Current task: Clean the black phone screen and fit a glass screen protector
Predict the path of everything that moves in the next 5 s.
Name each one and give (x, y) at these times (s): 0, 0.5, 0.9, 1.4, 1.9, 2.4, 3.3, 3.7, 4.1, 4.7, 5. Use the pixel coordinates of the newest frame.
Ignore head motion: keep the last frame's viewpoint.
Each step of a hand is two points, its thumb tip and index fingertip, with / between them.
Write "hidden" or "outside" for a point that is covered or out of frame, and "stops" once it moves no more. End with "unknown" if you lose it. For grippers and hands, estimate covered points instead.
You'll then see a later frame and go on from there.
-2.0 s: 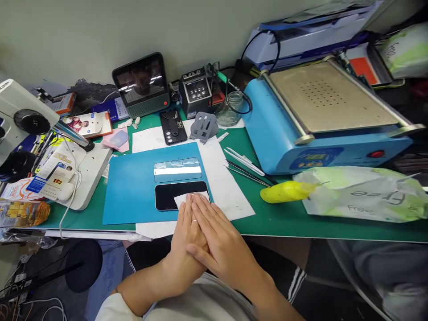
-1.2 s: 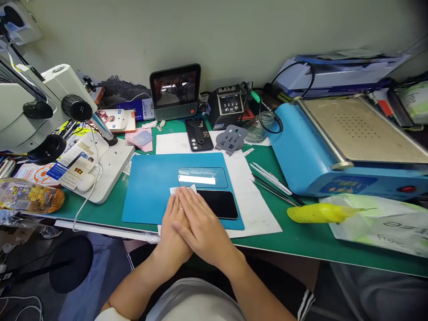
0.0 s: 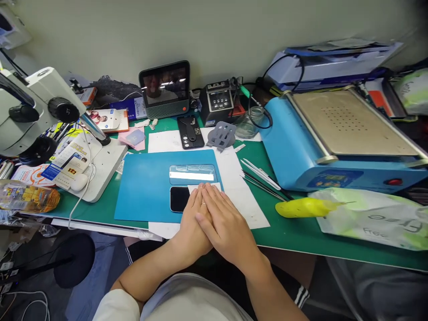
white cleaning wipe: (204, 190) (170, 197) (186, 206) (210, 191) (174, 192) (181, 209) (188, 192) (175, 204) (212, 201) (181, 192) (171, 200)
left hand: (221, 219)/(221, 192) (186, 222)/(185, 197) (201, 236)/(202, 209) (230, 220)/(229, 193) (190, 218)/(188, 193) (199, 236)/(198, 211) (204, 215)/(203, 189) (196, 230)/(191, 204) (231, 231)/(233, 204) (198, 213)/(196, 189) (187, 225)/(183, 200)
right hand: (197, 213)/(200, 184) (162, 226)/(163, 194) (181, 245)/(187, 207) (209, 220)/(214, 187) (163, 222)/(166, 192) (176, 248)/(177, 211) (177, 214)/(178, 185) (170, 241)/(171, 207) (213, 235)/(219, 202) (173, 216)/(173, 187) (160, 235)/(161, 200)

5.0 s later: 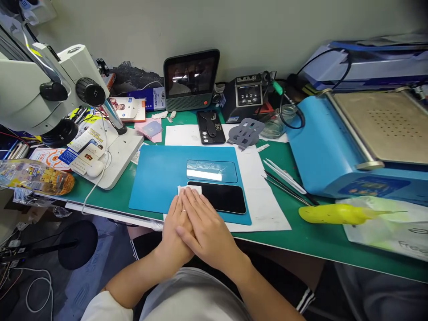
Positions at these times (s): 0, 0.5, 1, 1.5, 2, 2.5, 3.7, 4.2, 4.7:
white cleaning wipe: (189, 192) (231, 198) (211, 183) (188, 194) (232, 196) (204, 185) (231, 189) (189, 189) (219, 199)
left hand: (202, 219)/(201, 194) (248, 230)/(252, 203) (225, 210)/(227, 185) (206, 223)/(205, 196) (252, 233)/(255, 203) (220, 212)/(220, 185) (248, 220)/(250, 193) (202, 216)/(203, 191) (226, 229)/(238, 202)
right hand: (177, 225)/(181, 191) (229, 233)/(241, 198) (204, 209)/(209, 178) (178, 228)/(184, 193) (227, 232)/(241, 196) (191, 217)/(199, 182) (224, 220)/(237, 184) (178, 221)/(183, 187) (208, 236)/(219, 198)

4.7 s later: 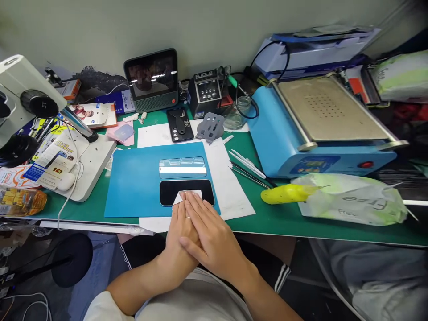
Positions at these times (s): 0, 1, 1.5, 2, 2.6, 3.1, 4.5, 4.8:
white cleaning wipe: (188, 197) (164, 188) (193, 197) (197, 184) (162, 193) (201, 193) (201, 191) (198, 184)
left hand: (199, 225)/(206, 198) (178, 213)/(175, 188) (209, 228)/(208, 201) (216, 210)/(212, 185) (180, 219)/(174, 194) (223, 223)/(221, 196) (225, 221)/(221, 193) (219, 211)/(214, 184)
right hand: (179, 235)/(184, 197) (150, 223)/(153, 188) (184, 239)/(191, 199) (186, 224)/(191, 182) (149, 240)/(151, 197) (198, 239)/(205, 194) (200, 237)/(206, 192) (192, 222)/(196, 182)

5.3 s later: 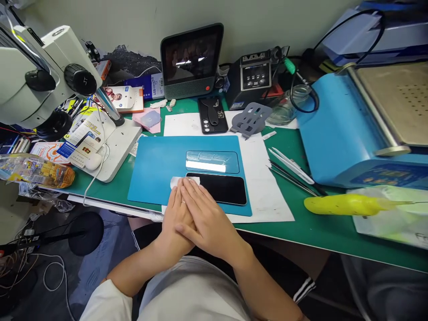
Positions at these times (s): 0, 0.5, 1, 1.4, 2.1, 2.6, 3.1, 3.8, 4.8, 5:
white cleaning wipe: (185, 183) (233, 190) (215, 175) (180, 180) (232, 184) (195, 177) (195, 193) (233, 178) (202, 193) (228, 195)
left hand: (202, 211)/(199, 184) (246, 223)/(248, 195) (230, 204)/(230, 177) (199, 206)/(197, 181) (254, 218)/(258, 191) (213, 205)/(212, 179) (211, 222)/(214, 196) (251, 210)/(255, 182) (220, 222)/(220, 194) (249, 227)/(248, 198)
right hand: (173, 224)/(178, 183) (222, 236)/(234, 192) (204, 204)/(211, 171) (170, 214)/(173, 181) (227, 219)/(240, 185) (184, 208)/(187, 175) (187, 232)/(197, 194) (225, 211)/(237, 176) (196, 234)/(203, 194) (223, 235)/(234, 197)

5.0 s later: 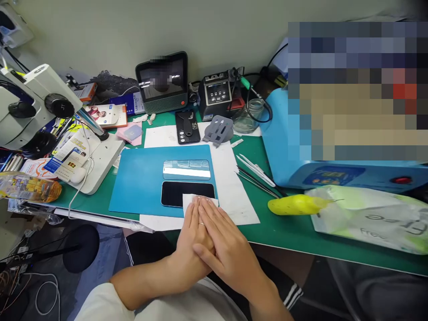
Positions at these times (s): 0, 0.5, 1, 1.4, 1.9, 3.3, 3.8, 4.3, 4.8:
white cleaning wipe: (199, 202) (195, 185) (169, 197) (201, 196) (190, 183) (206, 191) (172, 185) (164, 198) (197, 200)
left hand: (220, 233)/(219, 205) (213, 212)/(211, 187) (184, 224)/(183, 198) (219, 228)/(221, 200) (206, 210)/(207, 185) (225, 223)/(226, 195) (192, 210)/(188, 186) (180, 225)/(178, 200) (209, 231)/(216, 203)
right hand: (193, 242)/(198, 204) (185, 211)/(188, 182) (156, 233)/(160, 198) (194, 232)/(202, 198) (180, 207)/(183, 180) (204, 222)/(205, 190) (161, 213)/(165, 186) (153, 235)/(155, 201) (191, 237)/(195, 200)

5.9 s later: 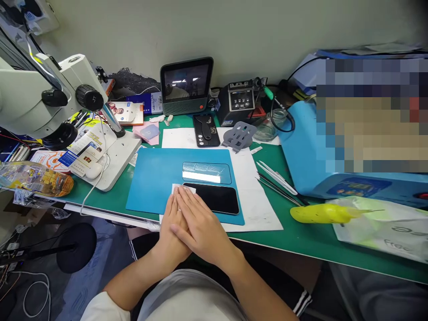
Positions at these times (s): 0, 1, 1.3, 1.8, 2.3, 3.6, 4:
white cleaning wipe: (183, 192) (224, 187) (203, 184) (187, 197) (225, 198) (203, 198) (222, 187)
left hand: (197, 220)/(194, 193) (244, 219)/(246, 192) (219, 214)/(218, 187) (201, 226)/(201, 199) (236, 231)/(248, 204) (214, 230)/(219, 205) (237, 219)/(240, 191)
right hand: (171, 224)/(173, 192) (224, 215)/(231, 183) (194, 210)/(199, 179) (180, 234)/(184, 198) (222, 235)/(233, 198) (195, 238)/(203, 200) (218, 220)/(226, 185)

